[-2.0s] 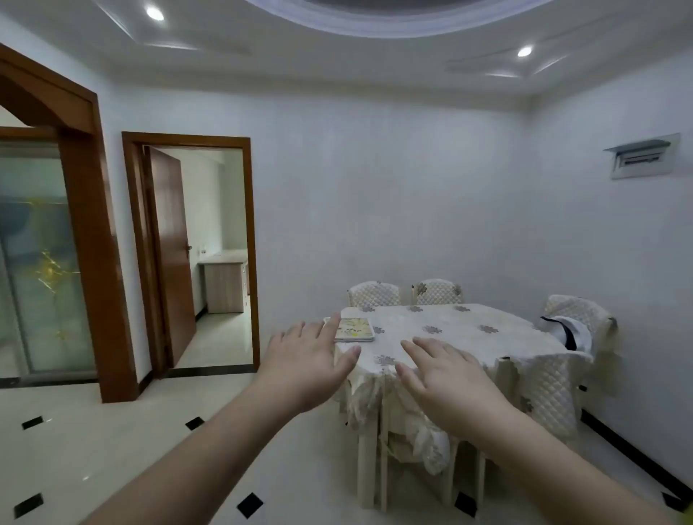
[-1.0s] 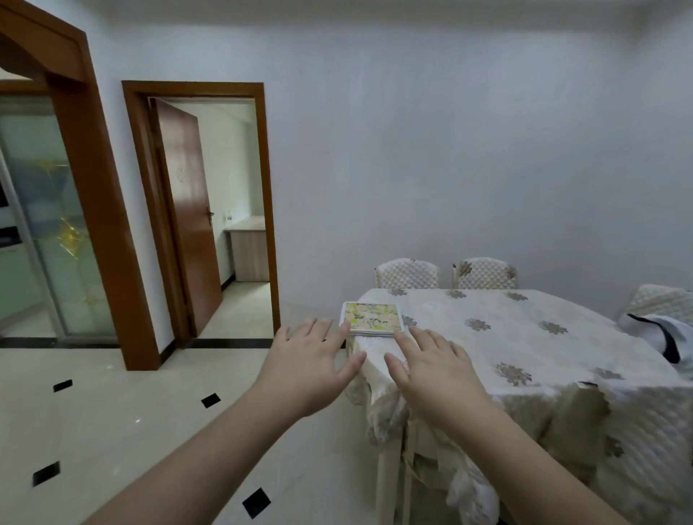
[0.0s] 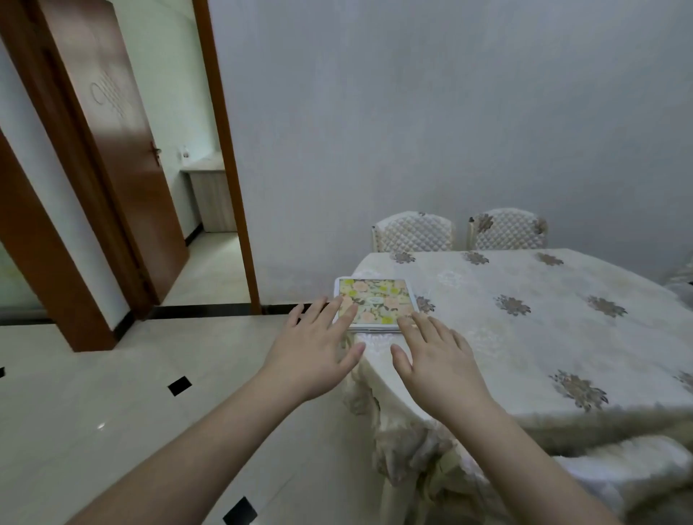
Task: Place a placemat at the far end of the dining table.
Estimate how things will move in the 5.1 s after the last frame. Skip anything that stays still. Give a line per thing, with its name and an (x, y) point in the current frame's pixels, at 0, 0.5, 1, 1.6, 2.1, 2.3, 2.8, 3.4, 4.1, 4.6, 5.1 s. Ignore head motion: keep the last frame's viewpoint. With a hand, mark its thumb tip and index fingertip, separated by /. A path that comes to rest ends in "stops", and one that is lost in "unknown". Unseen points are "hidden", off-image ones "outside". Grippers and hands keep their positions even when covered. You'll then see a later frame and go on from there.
green and yellow floral placemat: (375, 302) (375, 302) (375, 302) (375, 302) (375, 302) (375, 302) (375, 297) (376, 293) (411, 324) (504, 401) outside
left hand: (365, 336)/(356, 295) (355, 295)/(351, 269) (331, 286)/(331, 275) (354, 297)/(353, 287) (352, 310)/(350, 293) (352, 306)/(345, 292) (347, 295)/(338, 283) (343, 283)/(342, 278) (374, 293)/(379, 292) (451, 337)/(461, 335) (596, 472)/(614, 475)
right hand: (397, 342)/(399, 307) (374, 296)/(381, 279) (353, 286)/(363, 272) (380, 295)/(387, 283) (393, 307)/(404, 297) (392, 309)/(408, 300) (408, 296)/(415, 290) (415, 295)/(414, 288) (453, 349)/(454, 348) (567, 492)/(564, 486) outside

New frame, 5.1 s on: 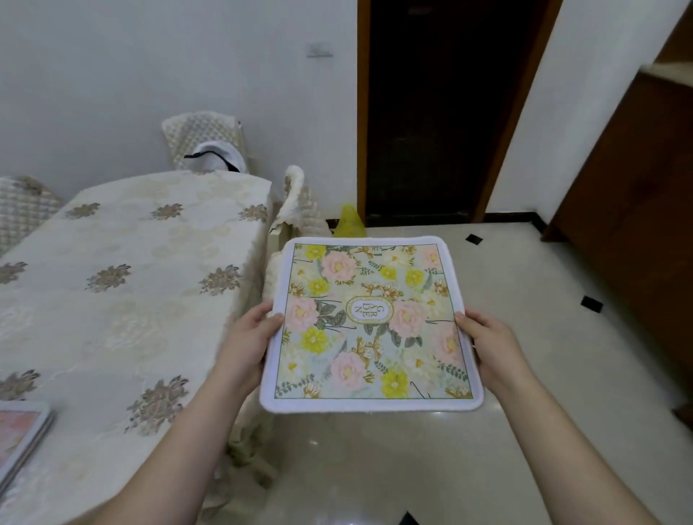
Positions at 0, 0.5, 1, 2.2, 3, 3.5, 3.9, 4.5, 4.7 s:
green and yellow floral placemat: (368, 311) (381, 249) (393, 200) (350, 143) (331, 120) (300, 125) (273, 129) (242, 142) (237, 144)
left hand: (282, 317)/(287, 306) (312, 252)/(318, 246) (335, 201)/(339, 196) (312, 148)/(312, 146) (303, 124)/(302, 123) (278, 131)/(276, 130) (255, 136)/(251, 136) (238, 148)/(233, 150) (241, 151)/(236, 153)
right hand: (455, 318)/(445, 315) (452, 255)/(444, 253) (452, 205)/(445, 204) (389, 137)/(384, 137) (360, 113)/(357, 113) (324, 115)/(321, 117) (292, 117)/(290, 120) (250, 131)/(248, 133) (237, 130)/(235, 133)

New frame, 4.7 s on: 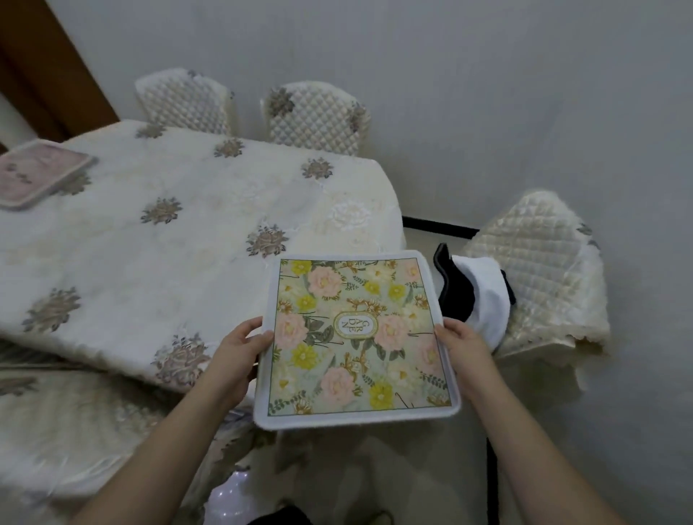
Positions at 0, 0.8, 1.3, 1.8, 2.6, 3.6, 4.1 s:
green and yellow floral placemat: (354, 326) (240, 280) (195, 275) (194, 283) (200, 289) stops
left hand: (270, 331)/(275, 321) (167, 328)/(166, 320) (143, 331)/(141, 330) (152, 339)/(152, 340) (162, 344)/(154, 347) (158, 301)/(144, 301) (145, 308)/(115, 310)
right hand: (436, 325)/(429, 323) (300, 243)/(295, 242) (235, 227)/(231, 227) (225, 235)/(218, 236) (232, 244)/(230, 242) (167, 279)/(151, 270) (188, 252)/(182, 238)

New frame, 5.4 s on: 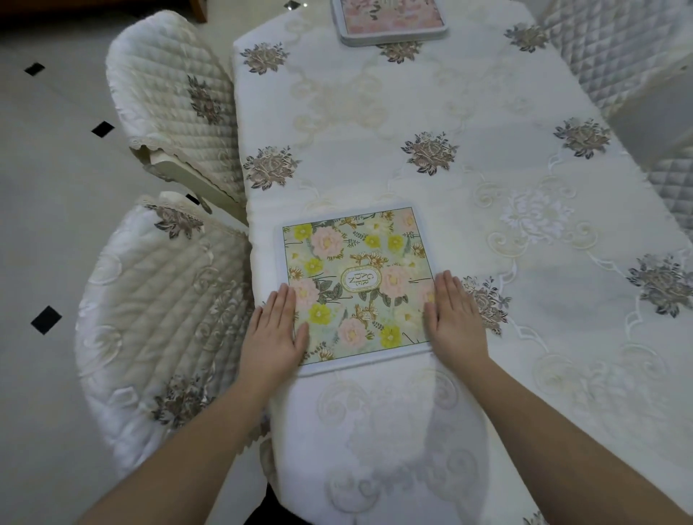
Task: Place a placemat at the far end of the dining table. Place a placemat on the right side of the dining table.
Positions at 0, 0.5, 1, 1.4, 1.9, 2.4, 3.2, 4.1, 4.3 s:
left hand: (302, 322)/(289, 292) (285, 336)/(268, 304) (203, 413)/(197, 364) outside outside outside outside outside outside
right hand: (431, 302)/(439, 278) (424, 314)/(433, 292) (306, 357)/(324, 320) outside/(54, 446) outside outside outside outside outside

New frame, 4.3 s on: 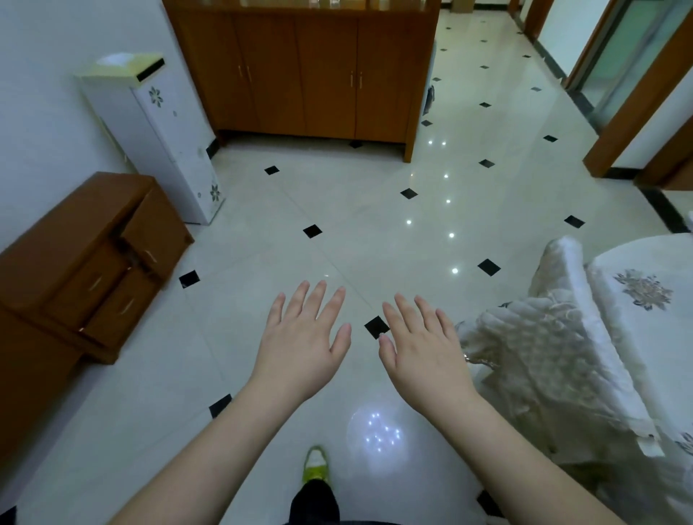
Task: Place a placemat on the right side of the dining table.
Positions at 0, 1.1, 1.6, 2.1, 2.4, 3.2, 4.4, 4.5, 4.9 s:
left hand: (346, 322)/(338, 285) (427, 151)/(425, 148) (453, 108)/(455, 106) (496, 83)/(506, 83) (551, 82)/(564, 81) (668, 94)/(689, 99) outside outside outside
right hand: (387, 335)/(395, 317) (454, 162)/(461, 162) (467, 126)/(475, 130) (510, 102)/(521, 109) (563, 98)/(574, 106) (670, 118)/(687, 128) outside outside outside

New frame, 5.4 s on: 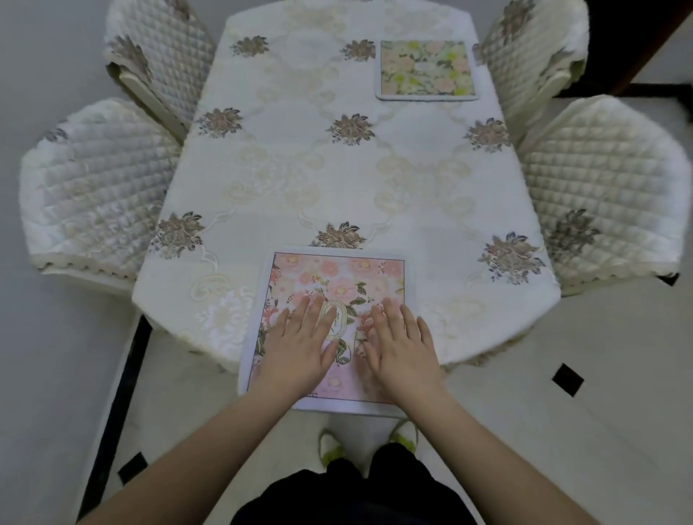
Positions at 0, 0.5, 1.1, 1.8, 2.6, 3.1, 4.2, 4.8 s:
pink floral placemat: (331, 320) (331, 320) (331, 321) (354, 311) (504, 314) (547, 298) (466, 190) (445, 184)
left hand: (333, 337)/(326, 313) (293, 339)/(278, 306) (276, 340)/(268, 310) (284, 299)/(285, 266) (430, 284)/(438, 263) (473, 285)/(482, 264) (399, 199)/(414, 184) (387, 198)/(388, 191)
right hand: (370, 342)/(379, 317) (374, 352)/(390, 316) (381, 349)/(396, 319) (443, 341)/(437, 306) (602, 367)/(600, 330) (648, 340)/(640, 296) (538, 211)/(532, 188) (515, 201)/(509, 184)

